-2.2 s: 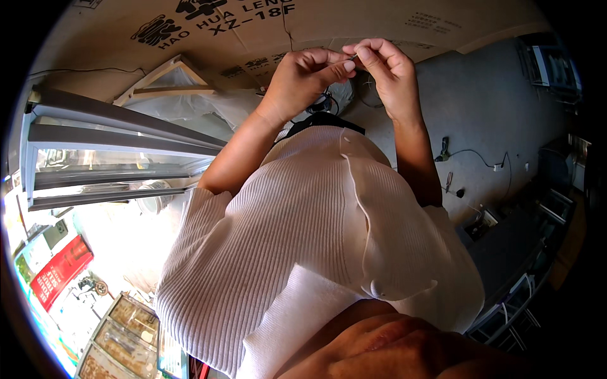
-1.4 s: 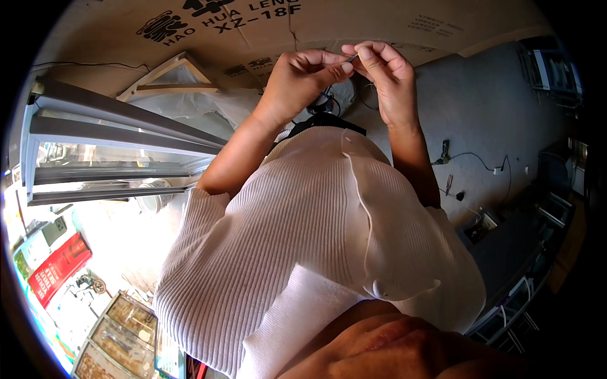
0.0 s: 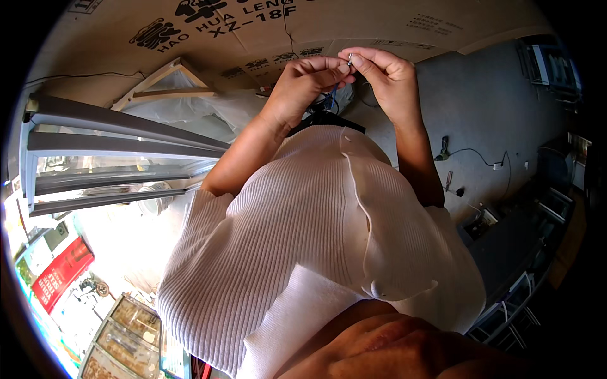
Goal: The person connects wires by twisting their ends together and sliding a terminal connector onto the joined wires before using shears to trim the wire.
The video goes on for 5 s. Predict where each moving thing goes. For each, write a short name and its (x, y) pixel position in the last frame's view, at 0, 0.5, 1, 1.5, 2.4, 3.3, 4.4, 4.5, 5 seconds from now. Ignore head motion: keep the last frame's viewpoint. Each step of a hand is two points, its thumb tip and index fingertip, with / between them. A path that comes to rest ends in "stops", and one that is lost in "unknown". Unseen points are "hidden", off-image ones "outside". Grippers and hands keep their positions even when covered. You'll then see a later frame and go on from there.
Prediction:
blue wire with metal terminal: (345, 69) (340, 56) (353, 63) (359, 64) (361, 65) (359, 59) (360, 55) (357, 53) (358, 63)
left hand: (342, 67)/(350, 68) (338, 63)/(347, 70) (350, 66)/(359, 76) (354, 75)/(358, 76) (359, 76)/(361, 76) (359, 69)/(359, 67) (361, 68)/(360, 64) (359, 67)/(358, 64) (346, 48)/(350, 43)
right hand: (355, 57)/(347, 52) (370, 41)/(358, 33) (359, 53)/(353, 46) (371, 51)/(366, 48) (370, 51)/(361, 48) (368, 46)/(358, 44) (370, 42)/(360, 40) (369, 42)/(357, 40) (359, 49)/(349, 54)

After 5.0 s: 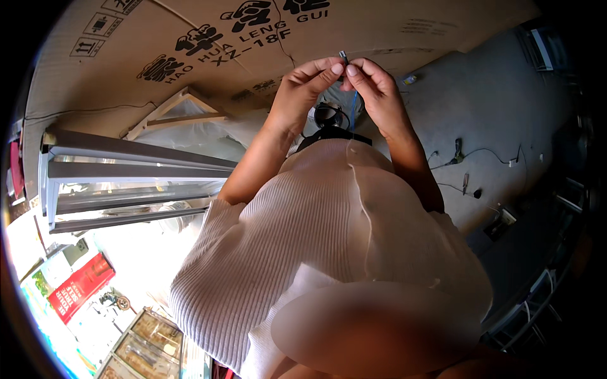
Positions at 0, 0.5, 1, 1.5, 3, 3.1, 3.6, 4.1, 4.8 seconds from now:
blue wire with metal terminal: (351, 83) (342, 83) (333, 78) (342, 77) (338, 81) (337, 81) (338, 79) (333, 96) (333, 82)
left hand: (336, 70)/(341, 64) (333, 70)/(331, 68) (327, 69)/(326, 68) (316, 65)/(330, 69) (329, 73)/(332, 70) (329, 73)/(331, 69) (338, 82)/(334, 75) (335, 78)/(347, 78) (334, 80)/(341, 84)
right hand: (350, 69)/(342, 74) (341, 80)/(330, 82) (338, 83)/(331, 88) (344, 82)/(334, 90) (339, 85)/(336, 89) (339, 83)/(336, 86) (349, 70)/(345, 67) (353, 65)/(344, 65) (342, 72)/(336, 73)

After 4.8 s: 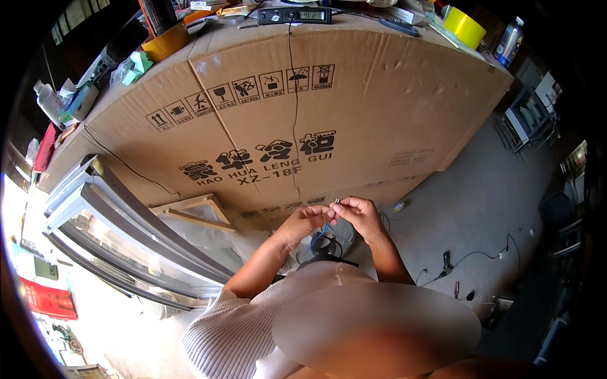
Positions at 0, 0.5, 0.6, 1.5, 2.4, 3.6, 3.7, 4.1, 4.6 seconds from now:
blue wire with metal terminal: (330, 214) (334, 208) (332, 210) (228, 171) (284, 168) (295, 190) (291, 190) (295, 195) (297, 198)
left hand: (331, 213)/(336, 216) (335, 212)/(333, 208) (333, 211)/(330, 207) (208, 176)/(211, 165) (270, 171)/(271, 164) (294, 184)/(293, 181) (289, 183)/(288, 181) (295, 187)/(293, 186) (305, 193)/(299, 191)
right hand: (337, 206)/(333, 207) (338, 201)/(344, 205) (337, 201)/(343, 204) (248, 14)/(253, 11) (297, 177)/(298, 176) (314, 186)/(314, 184) (320, 182)/(320, 180) (316, 191)/(316, 185) (317, 191)/(318, 189)

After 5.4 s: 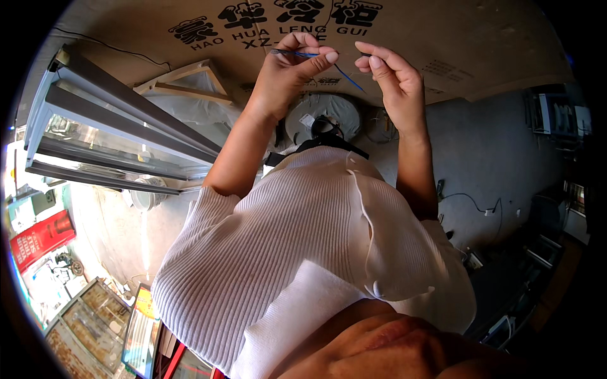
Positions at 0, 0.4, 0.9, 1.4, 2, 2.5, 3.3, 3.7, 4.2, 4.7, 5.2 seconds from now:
blue wire with metal terminal: (321, 57) (323, 56) (327, 58) (334, 63) (333, 55) (335, 56) (339, 61) (339, 63) stops
small black insulating sleeve: (366, 55) (361, 55) (360, 60) (360, 62) (367, 58) (367, 59) (361, 61) (358, 64) (355, 66) (352, 67) (350, 68)
left hand: (331, 57)/(318, 46) (333, 56)/(322, 48) (336, 58)/(327, 46) (346, 62)/(337, 55) (344, 57)/(334, 48) (346, 59)/(334, 46) (352, 65)/(338, 51) (349, 65)/(338, 54) (346, 66)/(336, 55) (344, 66)/(344, 49) (335, 61)/(334, 47)
right hand: (371, 58)/(362, 48) (369, 59)/(365, 57) (368, 62)/(366, 60) (361, 67)/(360, 59) (368, 63)/(368, 56) (372, 64)/(373, 55) (370, 67)/(370, 59) (368, 69)/(367, 63) (363, 71)/(363, 63) (356, 72)/(364, 60) (359, 76)/(364, 68)

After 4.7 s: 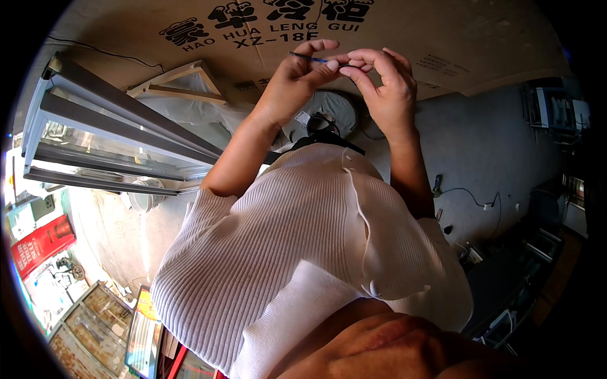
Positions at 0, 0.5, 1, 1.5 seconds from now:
left hand: (336, 63)/(335, 46) (326, 58)/(326, 44) (323, 59)/(323, 48) (325, 56)/(323, 52)
right hand: (348, 69)/(356, 56) (352, 73)/(357, 65) stops

